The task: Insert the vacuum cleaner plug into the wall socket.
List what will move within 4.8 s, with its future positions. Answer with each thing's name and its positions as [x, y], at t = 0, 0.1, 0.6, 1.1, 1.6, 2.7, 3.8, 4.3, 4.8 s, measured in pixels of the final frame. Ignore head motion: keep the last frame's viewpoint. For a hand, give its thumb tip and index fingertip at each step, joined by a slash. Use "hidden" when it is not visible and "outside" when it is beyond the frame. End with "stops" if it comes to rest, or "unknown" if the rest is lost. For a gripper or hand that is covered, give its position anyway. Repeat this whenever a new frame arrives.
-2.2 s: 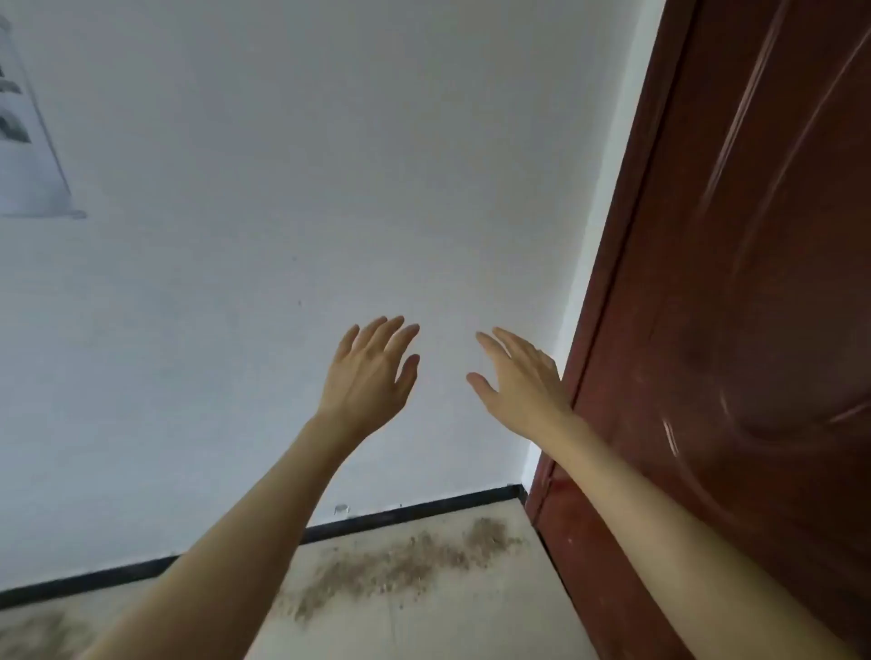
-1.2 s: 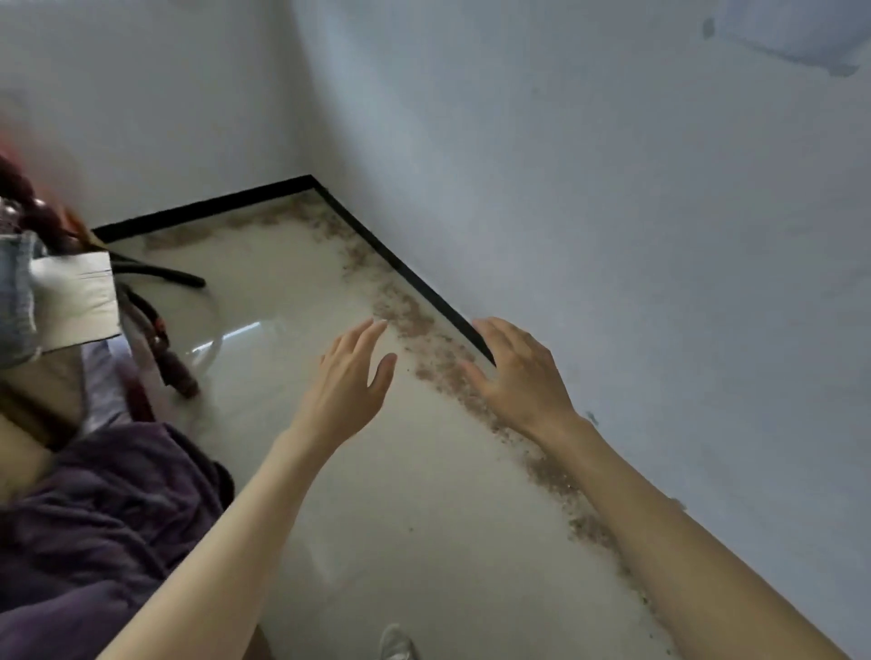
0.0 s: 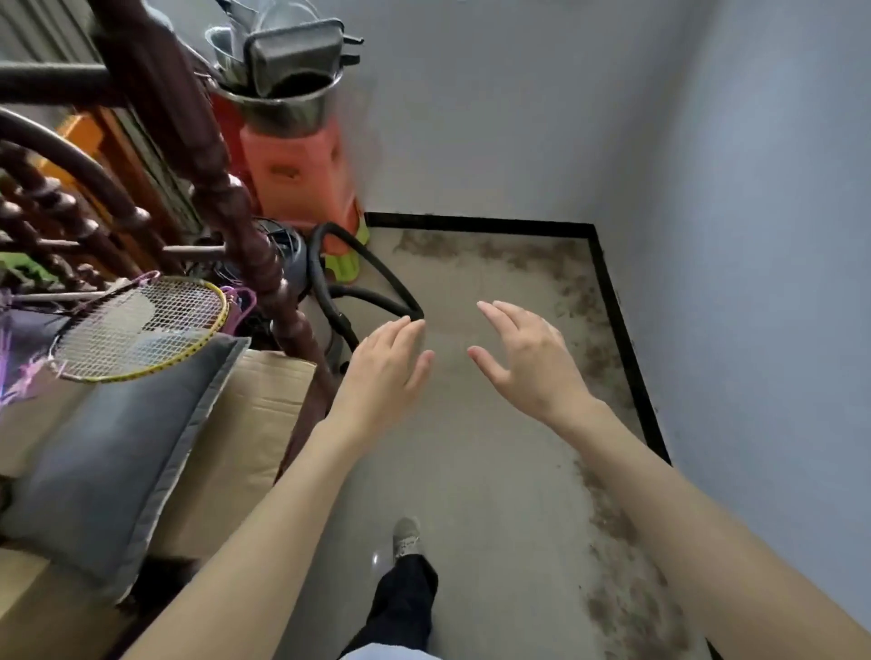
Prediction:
gray canister vacuum cleaner: [276, 261] [276, 261] [276, 261] [276, 261] [276, 261] [254, 252] [339, 252] [380, 262] [425, 286]
black power cord with plug: hidden [256, 245] [256, 245] [256, 245] [256, 245] [255, 244] [339, 249] [377, 263] [422, 291]
black vacuum hose with brush nozzle: [357, 279] [357, 279] [357, 279] [357, 279] [357, 279] [357, 279] [421, 274] [459, 290] [503, 317]
left hand: [425, 351]/[416, 318] [405, 307]/[397, 279] [371, 193]/[360, 177] [331, 158]/[314, 153] [271, 210]/[247, 208] [253, 239]/[234, 237] [338, 240]/[323, 237] [380, 254]/[368, 246] [423, 282]/[412, 273]
right hand: [473, 347]/[483, 300] [450, 300]/[461, 260] [401, 178]/[403, 153] [359, 132]/[350, 119] [292, 188]/[278, 176] [274, 245]/[268, 234] [368, 260]/[357, 240] [408, 272]/[401, 252] [447, 297]/[442, 275]

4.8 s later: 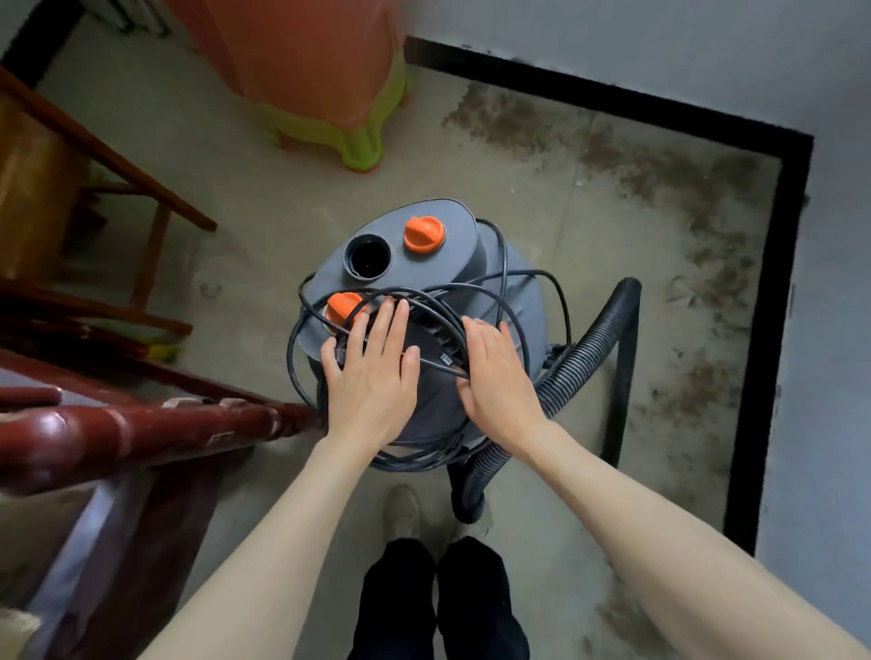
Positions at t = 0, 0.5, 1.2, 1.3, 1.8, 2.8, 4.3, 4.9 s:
gray canister vacuum cleaner: [425, 329] [421, 388] [381, 497] [383, 512] [372, 549] [376, 523] stops
black power cord with plug: [401, 370] [393, 444] [332, 580] [329, 593] [307, 637] [311, 614] hidden outside
black vacuum hose with brush nozzle: [574, 374] [566, 457] [521, 579] [515, 592] [487, 632] [481, 602] stops
left hand: [408, 349]/[397, 304] [397, 426]/[396, 374] [330, 565]/[352, 510] [327, 582]/[350, 526] [260, 634]/[259, 572] [235, 624]/[225, 579] unknown
right hand: [462, 372]/[466, 315] [441, 457]/[467, 398] [354, 630]/[409, 560] [348, 653]/[405, 580] outside/[392, 649] [353, 645]/[354, 638] unknown

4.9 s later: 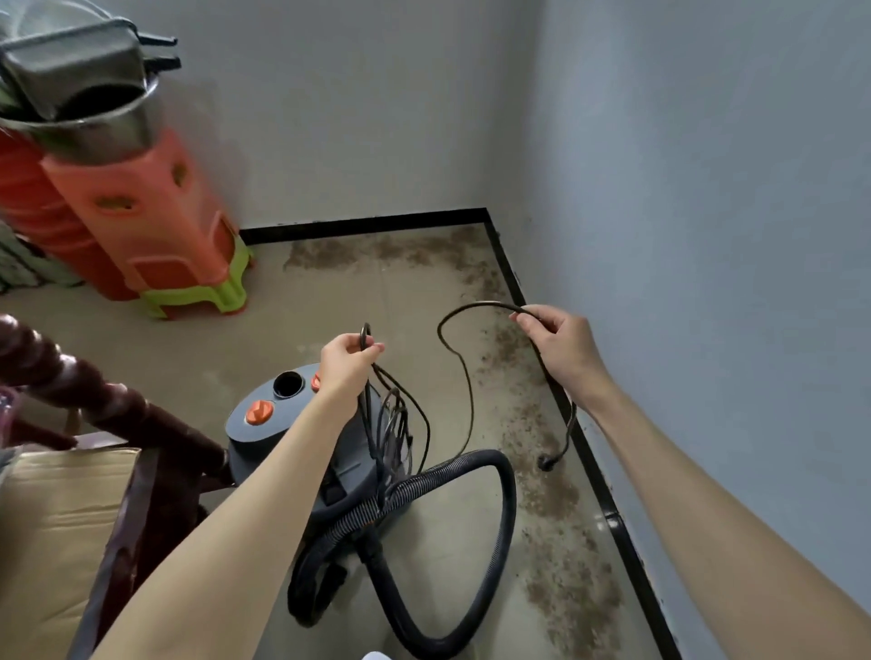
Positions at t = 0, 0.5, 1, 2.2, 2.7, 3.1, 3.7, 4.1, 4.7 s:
black power cord with plug: [435, 388] [452, 348] [561, 346] [573, 280] [512, 180] [444, 144] [447, 113] [443, 139] [485, 218]
left hand: [383, 346]/[375, 341] [381, 315]/[376, 291] [526, 320]/[537, 318] [540, 270]/[542, 274] [518, 168]/[525, 166] [443, 147]/[449, 144] [452, 108]/[455, 107] [437, 141]/[439, 140] [490, 209]/[490, 212]
right hand: [517, 314]/[507, 312] [505, 294]/[495, 294] [583, 300]/[574, 300] [631, 207]/[637, 202] [543, 132]/[537, 132] [506, 110]/[501, 100] [462, 94]/[461, 90] [488, 125]/[483, 125] [520, 205]/[519, 207]

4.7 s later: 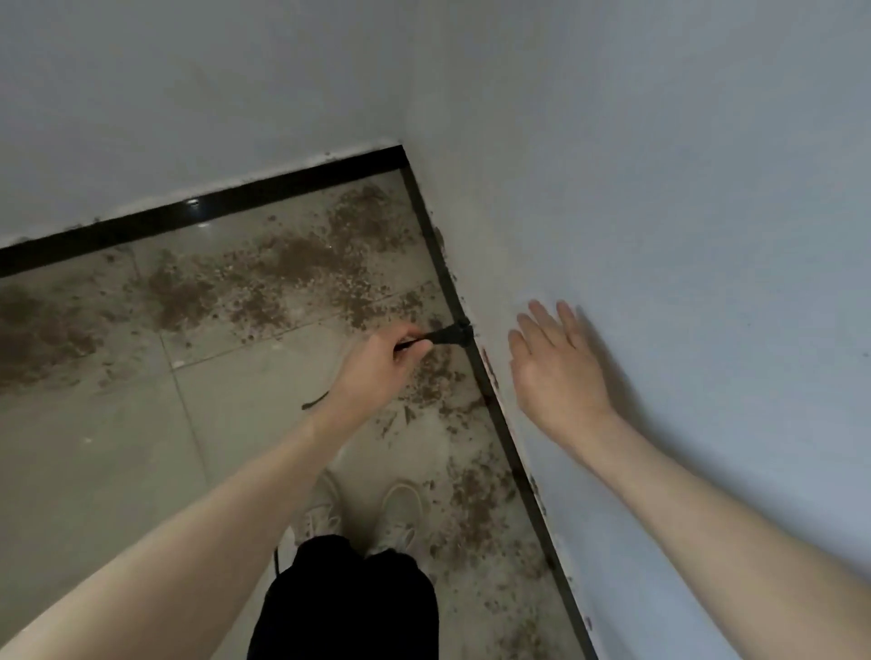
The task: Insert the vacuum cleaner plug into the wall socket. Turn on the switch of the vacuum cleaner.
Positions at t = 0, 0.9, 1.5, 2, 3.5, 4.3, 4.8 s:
black power cord with plug: [408, 347] [448, 376] [455, 367] [456, 372] outside stops
left hand: [424, 335]/[424, 330] [509, 345]/[512, 326] [523, 341]/[515, 327] [530, 344]/[515, 347] [412, 354]/[388, 274] unknown
right hand: [529, 349]/[520, 328] [562, 369]/[546, 318] [562, 368]/[539, 315] [557, 357]/[532, 305] [477, 389]/[507, 280] unknown

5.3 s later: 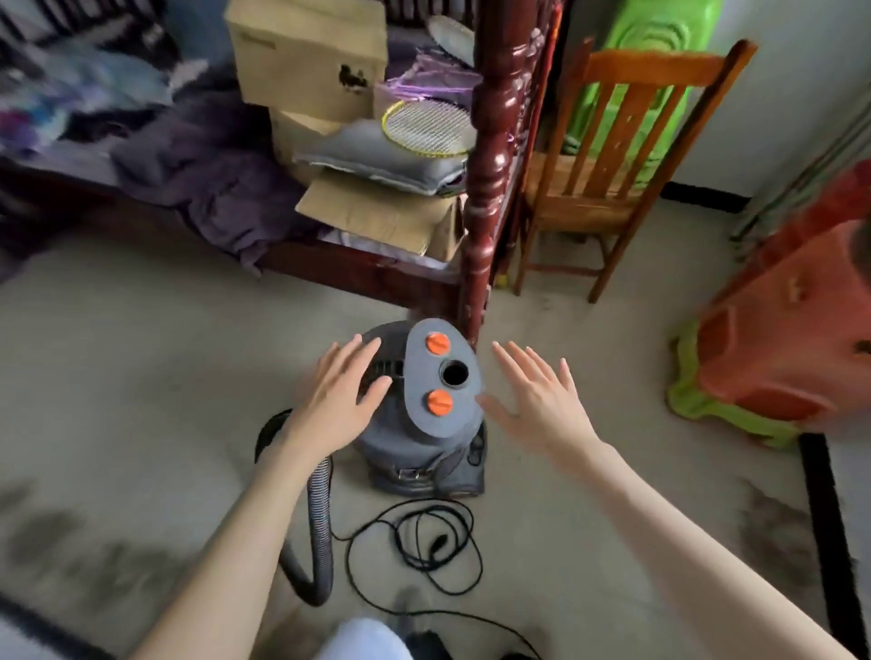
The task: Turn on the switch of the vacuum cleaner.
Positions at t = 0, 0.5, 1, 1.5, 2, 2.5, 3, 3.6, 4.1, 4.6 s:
black vacuum hose with brush nozzle: [313, 504] [313, 504] [313, 504] [313, 504] [332, 440] [293, 403] [308, 357] [439, 349] [535, 376] [551, 384]
left hand: [381, 376]/[373, 337] [309, 409]/[301, 377] [303, 417]/[294, 389] [306, 398]/[300, 380] [337, 366]/[331, 383] [302, 349]/[299, 357] [284, 373]/[285, 345] [394, 255]/[415, 276] [548, 278]/[554, 278] [588, 306]/[574, 284]
right hand: [477, 391]/[493, 335] [386, 402]/[395, 358] [379, 394]/[380, 355] [363, 377]/[370, 348] [366, 377]/[380, 359] [361, 368]/[372, 353] [318, 252]/[308, 277] [418, 372]/[414, 341] [512, 432]/[519, 398] [611, 381]/[594, 362]

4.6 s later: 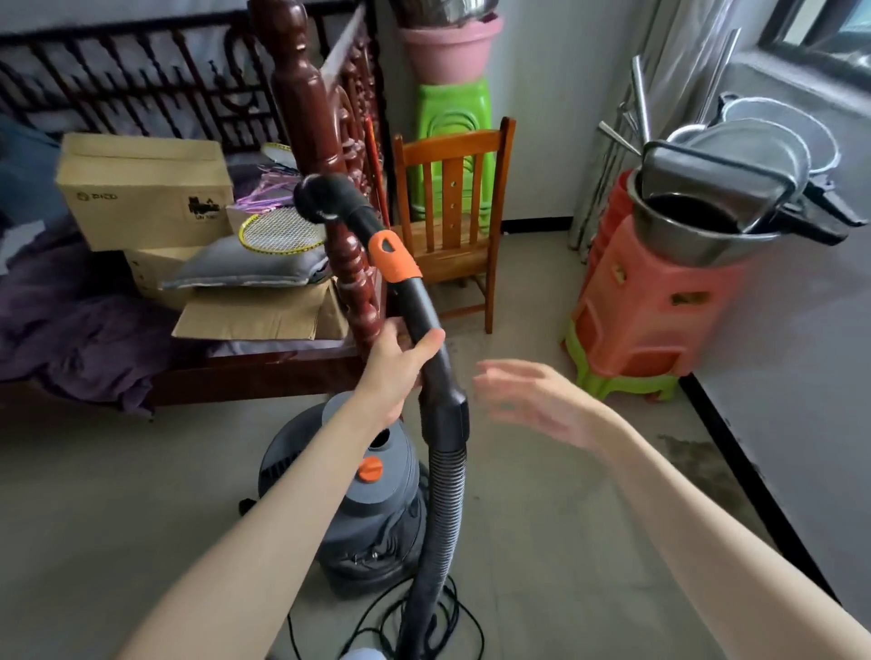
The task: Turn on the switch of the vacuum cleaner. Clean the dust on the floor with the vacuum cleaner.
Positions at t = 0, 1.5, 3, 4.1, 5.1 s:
black vacuum hose with brush nozzle: [441, 401] [462, 515] [578, 485] [784, 407] [647, 461]
left hand: [440, 329]/[427, 316] [367, 481]/[363, 459] [535, 473]/[547, 451] [817, 387]/[826, 384] [659, 459]/[648, 456]
right hand: [479, 380]/[468, 371] [432, 447]/[437, 451] [590, 396]/[590, 411] outside/[863, 355] [673, 445]/[666, 445]

